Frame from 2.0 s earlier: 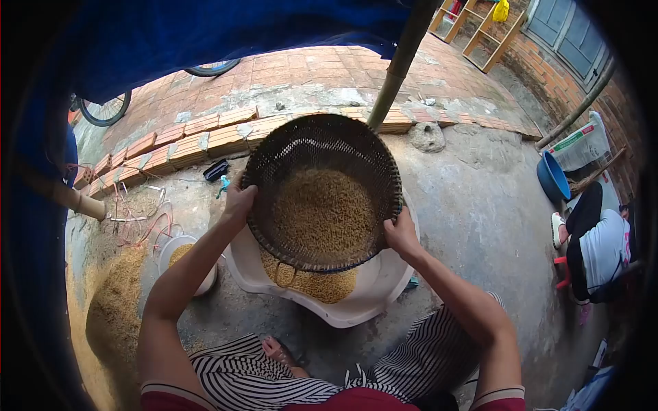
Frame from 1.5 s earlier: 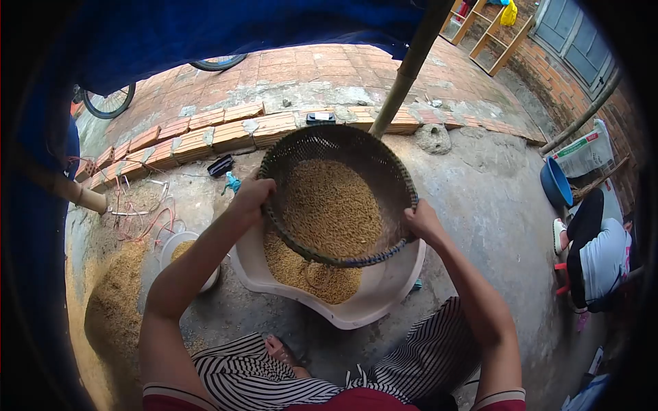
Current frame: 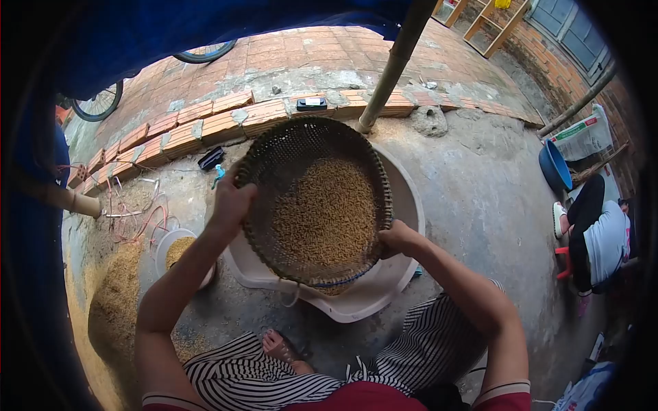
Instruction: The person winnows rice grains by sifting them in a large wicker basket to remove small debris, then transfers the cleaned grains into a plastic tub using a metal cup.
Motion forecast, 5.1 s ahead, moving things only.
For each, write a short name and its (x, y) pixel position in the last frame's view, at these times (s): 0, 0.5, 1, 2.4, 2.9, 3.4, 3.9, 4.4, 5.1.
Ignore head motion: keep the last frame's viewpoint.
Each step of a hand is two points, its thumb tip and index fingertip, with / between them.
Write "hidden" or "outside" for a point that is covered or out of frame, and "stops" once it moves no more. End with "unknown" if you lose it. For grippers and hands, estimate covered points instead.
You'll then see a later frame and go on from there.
round wicker sifting basket: (316, 201) (297, 181) (305, 171) (307, 201) (288, 190) (302, 180) (326, 198) (315, 211) (325, 190)
left hand: (251, 183)/(249, 157) (226, 169)/(231, 148) (240, 166)/(242, 145) (245, 185)/(244, 156) (221, 173)/(232, 151) (233, 180)/(241, 160) (264, 193)/(259, 168) (251, 195)/(252, 168) (262, 186)/(259, 164)
right hand: (377, 232)/(375, 235) (369, 214)/(370, 218) (375, 200)/(373, 201) (368, 232)/(362, 234) (366, 224)/(361, 222) (374, 203)/(370, 206) (383, 211)/(383, 214) (377, 222)/(368, 227) (384, 203)/(381, 202)

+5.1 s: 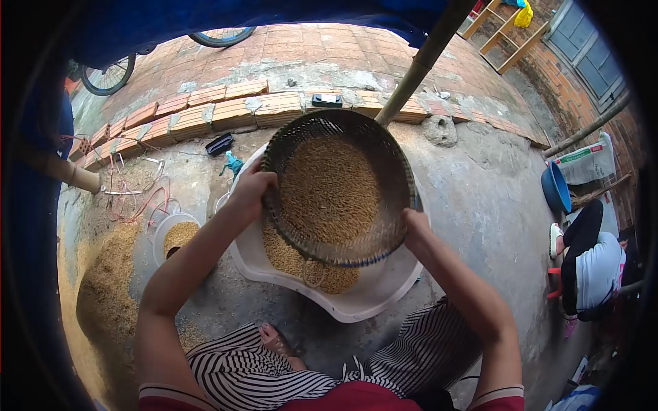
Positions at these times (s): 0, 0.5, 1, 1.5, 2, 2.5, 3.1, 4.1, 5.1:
round wicker sifting basket: (339, 188) (326, 197) (341, 128) (351, 156) (342, 182) (332, 199) (342, 185) (342, 156) (348, 141)
left hand: (277, 178)/(275, 154) (265, 173)/(269, 141) (235, 140)/(234, 103) (253, 153)/(254, 114) (258, 170)/(259, 139) (260, 179)/(264, 161) (269, 163)/(272, 143) (243, 157)/(238, 117) (265, 130)/(269, 103)
right hand: (395, 207)/(392, 205) (377, 234)/(372, 239) (413, 208)/(427, 196) (419, 223)/(431, 215) (415, 223)/(422, 216) (397, 221)/(400, 223) (408, 212)/(415, 210) (421, 209)/(430, 199) (414, 191)/(423, 186)

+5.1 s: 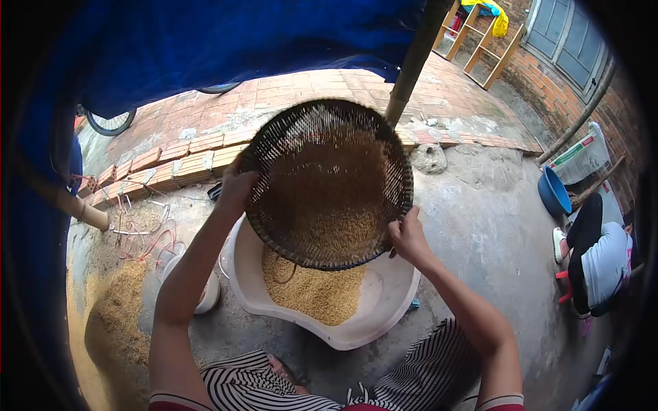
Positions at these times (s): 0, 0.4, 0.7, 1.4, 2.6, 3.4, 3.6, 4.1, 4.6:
round wicker sifting basket: (328, 185) (325, 206) (332, 199) (323, 200) (307, 200) (329, 182) (324, 244) (315, 191) (314, 197)
left hand: (255, 180)/(257, 155) (244, 202)/(240, 170) (260, 189)/(262, 165) (252, 191)/(254, 168) (227, 193)/(229, 166) (226, 185)/(229, 154) (259, 226)/(261, 221) (230, 193)/(232, 167) (223, 206)/(225, 172)
right hand: (394, 223)/(403, 218) (399, 244)/(408, 235) (401, 230)/(410, 224) (390, 232)/(401, 224) (386, 237)/(397, 221) (410, 246)/(423, 232) (389, 265)/(394, 259) (389, 238)/(400, 223) (396, 246)/(407, 231)

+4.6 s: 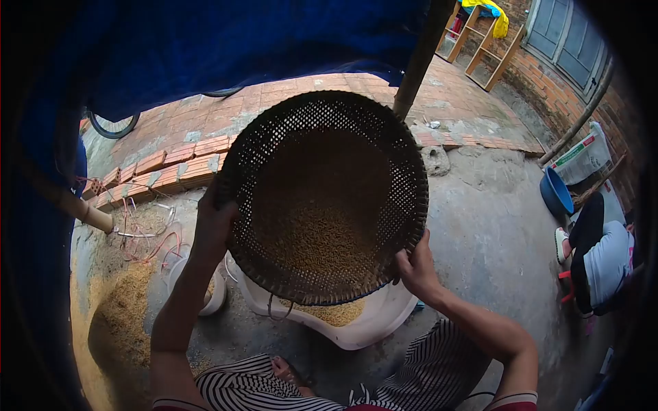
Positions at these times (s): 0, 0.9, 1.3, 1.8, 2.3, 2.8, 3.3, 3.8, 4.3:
round wicker sifting basket: (324, 198) (328, 207) (309, 222) (325, 215) (328, 246) (329, 219) (325, 176) (326, 231) (329, 231)
left hand: (235, 208)/(237, 174) (261, 197)/(266, 183) (243, 207)/(247, 204) (253, 214)/(257, 195) (264, 237)/(266, 230) (265, 205)/(270, 196) (232, 190)/(234, 160) (255, 222)/(260, 212) (264, 211)/(266, 207)
right hand: (403, 246)/(414, 231) (395, 230)/(403, 221) (376, 242)/(383, 239) (398, 240)/(407, 227) (392, 259)/(397, 254) (393, 241)/(400, 235) (406, 224)/(417, 212) (398, 250)/(400, 245) (394, 243)/(396, 251)

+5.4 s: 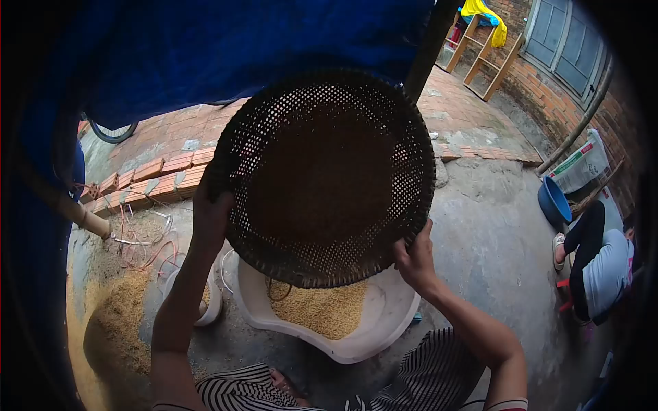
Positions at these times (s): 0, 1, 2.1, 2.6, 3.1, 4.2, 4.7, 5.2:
round wicker sifting basket: (325, 179) (331, 211) (333, 250) (335, 291) (350, 305) (320, 215) (329, 267) (334, 242)
left hand: (233, 194)/(230, 160) (266, 199)/(270, 188) (254, 252)/(257, 227) (267, 276)/(271, 270) (273, 294)/(276, 289) (231, 221)/(229, 192) (262, 256)/(265, 246) (265, 231)/(270, 216)
right hand: (399, 237)/(411, 227) (396, 239)/(405, 233) (410, 281)/(411, 275) (403, 294)/(401, 296) (434, 292)/(435, 296) (404, 253)/(414, 236) (395, 275)/(396, 271) (404, 257)/(410, 248)

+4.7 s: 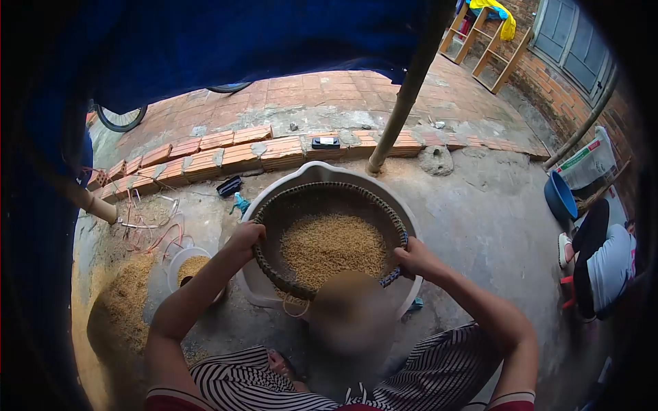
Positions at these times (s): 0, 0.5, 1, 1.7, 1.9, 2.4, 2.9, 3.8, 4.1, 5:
round wicker sifting basket: (330, 245) (335, 218) (330, 176) (331, 169) (334, 190) (333, 171) (331, 222) (331, 173) (330, 205) (332, 248)
left hand: (264, 232)/(268, 222) (268, 207)/(273, 193) (236, 191)/(233, 154) (236, 188)/(235, 152) (262, 176)/(265, 167) (243, 184)/(241, 150) (262, 210)/(266, 197) (239, 192)/(236, 156) (259, 199)/(261, 185) (264, 238)/(269, 230)
right hand: (396, 254)/(397, 251) (405, 236)/(412, 228) (412, 230)/(423, 215) (414, 221)/(426, 207) (404, 221)/(412, 213) (416, 223)/(426, 209) (402, 241)/(407, 235) (410, 227)/(420, 211) (401, 229)/(408, 219) (402, 251)/(410, 236)

